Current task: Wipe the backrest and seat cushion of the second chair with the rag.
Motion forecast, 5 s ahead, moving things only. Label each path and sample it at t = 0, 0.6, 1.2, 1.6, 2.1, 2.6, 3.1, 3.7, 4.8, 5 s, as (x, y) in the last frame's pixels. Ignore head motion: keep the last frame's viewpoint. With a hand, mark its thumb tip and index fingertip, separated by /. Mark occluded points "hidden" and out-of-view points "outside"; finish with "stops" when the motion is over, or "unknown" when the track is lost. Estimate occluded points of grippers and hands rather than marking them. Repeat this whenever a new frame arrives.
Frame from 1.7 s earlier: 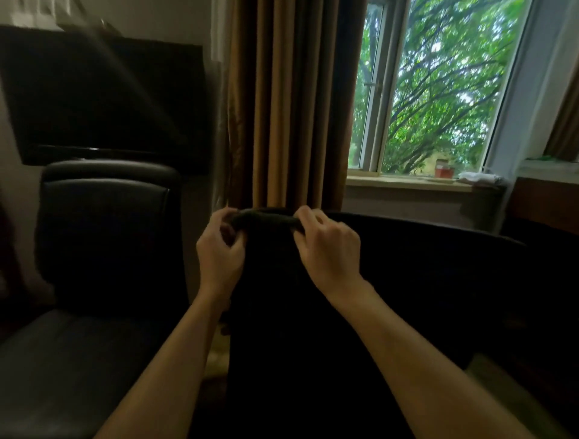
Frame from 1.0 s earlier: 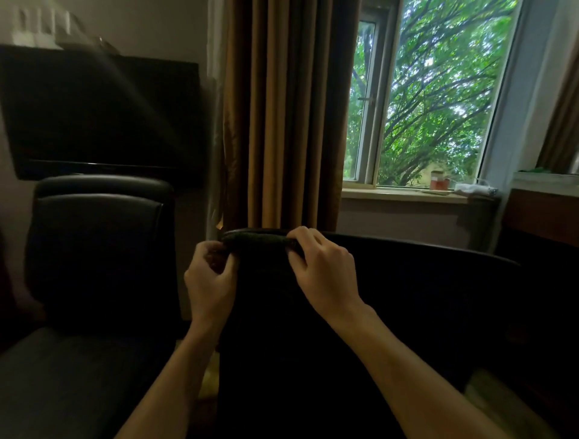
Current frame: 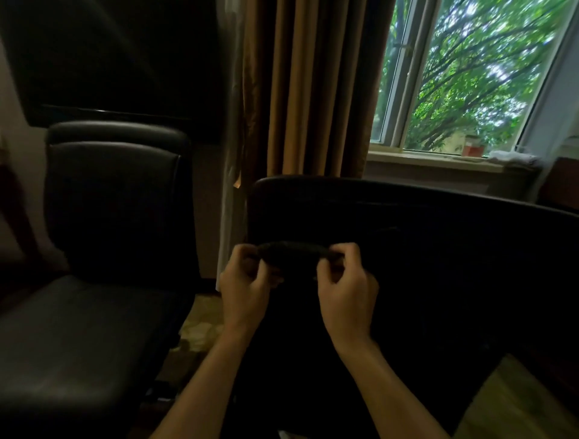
dark green rag: (294, 251) (287, 192) (373, 189) (427, 195) (439, 197) (527, 219) outside outside (420, 262) (420, 205)
left hand: (267, 251)/(264, 252) (269, 204)/(242, 190) (355, 195)/(304, 153) (399, 202)/(360, 153) (415, 207)/(378, 162) (498, 225)/(492, 185) (575, 238)/(566, 235) (555, 246)/(552, 254) (390, 259)/(387, 267) (382, 211)/(377, 217)
right hand: (320, 252)/(326, 244) (310, 199)/(326, 199) (404, 203)/(419, 205) (451, 207)/(470, 206) (472, 210)/(489, 209) (551, 230)/(570, 227) outside outside (448, 263)/(460, 258) (453, 212)/(468, 207)

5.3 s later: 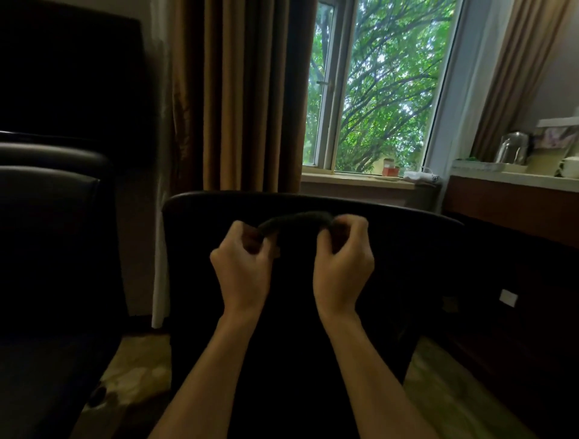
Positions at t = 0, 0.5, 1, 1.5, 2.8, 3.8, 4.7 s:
dark green rag: (297, 221) (279, 212) (231, 266) (190, 231) (193, 348) (213, 403) outside
left hand: (275, 229)/(267, 236) (264, 225)/(254, 227) (220, 270)/(207, 275) (178, 235)/(162, 221) (178, 360)/(181, 352) (193, 411)/(178, 384) outside
right hand: (326, 226)/(337, 220) (304, 219)/(319, 216) (242, 263)/(254, 262) (204, 236)/(217, 231) (204, 351)/(215, 345) (232, 406)/(245, 398) outside

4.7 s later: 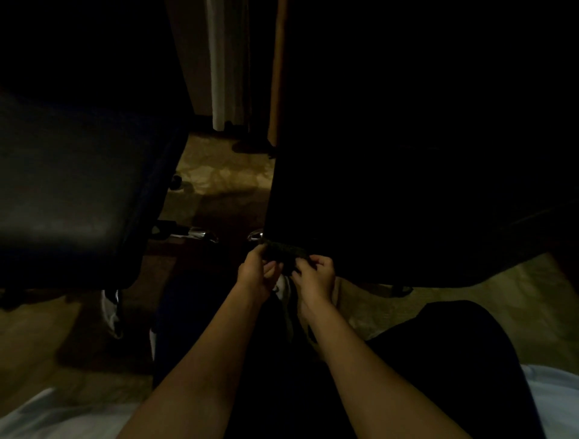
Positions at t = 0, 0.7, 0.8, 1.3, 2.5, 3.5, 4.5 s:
dark green rag: (286, 252) (310, 198) (311, 214) (307, 258) (355, 269) (398, 283) (456, 278)
left hand: (267, 245)/(274, 253) (282, 200)/(284, 199) (284, 211)/(283, 209) (285, 260)/(285, 254) (328, 270)/(334, 264) (379, 282)/(374, 272) (432, 283)/(441, 278)
right hand: (298, 259)/(309, 256) (331, 212)/(345, 209) (331, 223)/(344, 219) (326, 266)/(325, 261) (372, 275)/(375, 271) (420, 289)/(419, 287) (480, 276)/(474, 275)

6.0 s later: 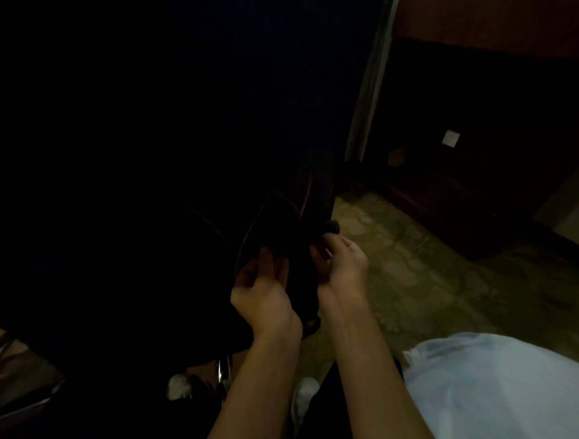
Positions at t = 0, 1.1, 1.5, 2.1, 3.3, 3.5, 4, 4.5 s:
dark green rag: (297, 239) (308, 230) (313, 130) (310, 192) (227, 118) (233, 196) (247, 290) (228, 273)
left hand: (267, 255)/(265, 253) (289, 243)/(285, 236) (282, 136)/(300, 157) (284, 201)/(294, 210) (184, 128)/(212, 158) (200, 196)/(216, 223) (229, 298)/(234, 316) (213, 282)/(220, 282)
right hand: (319, 237)/(323, 234) (329, 231)/(327, 232) (336, 126)/(348, 130) (329, 202)/(334, 199) (266, 108)/(278, 101) (269, 184)/(277, 170) (268, 285)/(278, 276) (242, 268)/(260, 257)

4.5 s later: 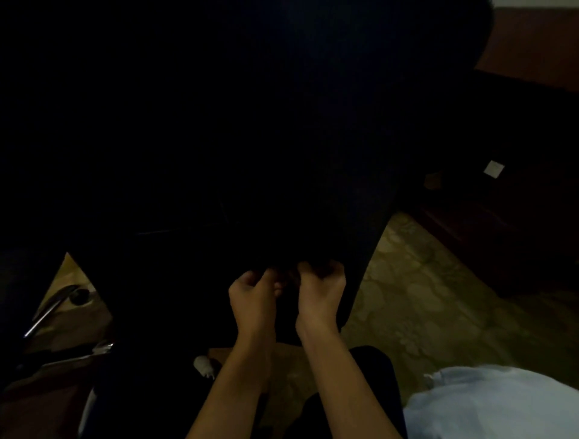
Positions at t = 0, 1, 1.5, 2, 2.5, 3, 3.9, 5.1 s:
dark green rag: (287, 265) (237, 264) (227, 255) (228, 241) (233, 137) (241, 195) (243, 306) (270, 312)
left hand: (273, 271)/(279, 272) (226, 266)/(235, 258) (226, 277)/(241, 264) (210, 245)/(203, 232) (215, 134)/(182, 138) (228, 194)/(214, 198) (226, 312)/(225, 310) (253, 316)/(250, 317)
right hand: (300, 263)/(316, 256) (254, 281)/(263, 277) (239, 261)/(250, 228) (253, 241)/(261, 238) (253, 137)/(288, 133) (258, 184)/(273, 185) (256, 302)/(272, 296) (284, 308)/(295, 303)

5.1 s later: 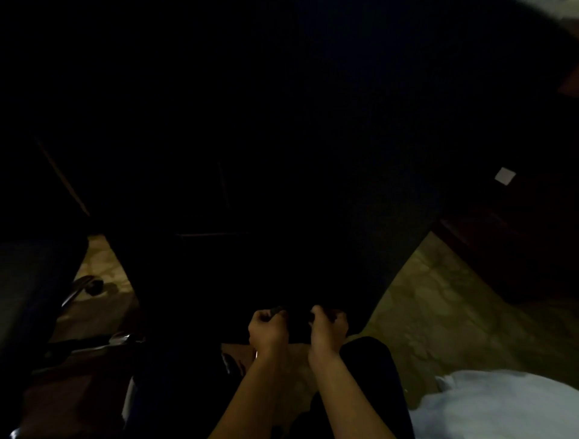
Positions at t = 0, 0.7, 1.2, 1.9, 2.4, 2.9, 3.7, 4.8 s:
dark green rag: (298, 311) (314, 261) (248, 294) (235, 281) (197, 88) (231, 247) (167, 212) (56, 94)
left hand: (280, 314)/(279, 315) (294, 262)/(290, 263) (229, 298)/(227, 298) (214, 287)/(211, 286) (170, 110)/(145, 103) (217, 257)/(206, 258) (154, 220)/(143, 219) (47, 117)/(27, 121)
right hand: (312, 308)/(321, 303) (335, 252)/(346, 250) (270, 294)/(279, 294) (259, 280)/(270, 280) (233, 102)/(257, 98) (247, 245)/(260, 232) (179, 209)/(195, 203) (89, 107)/(113, 104)

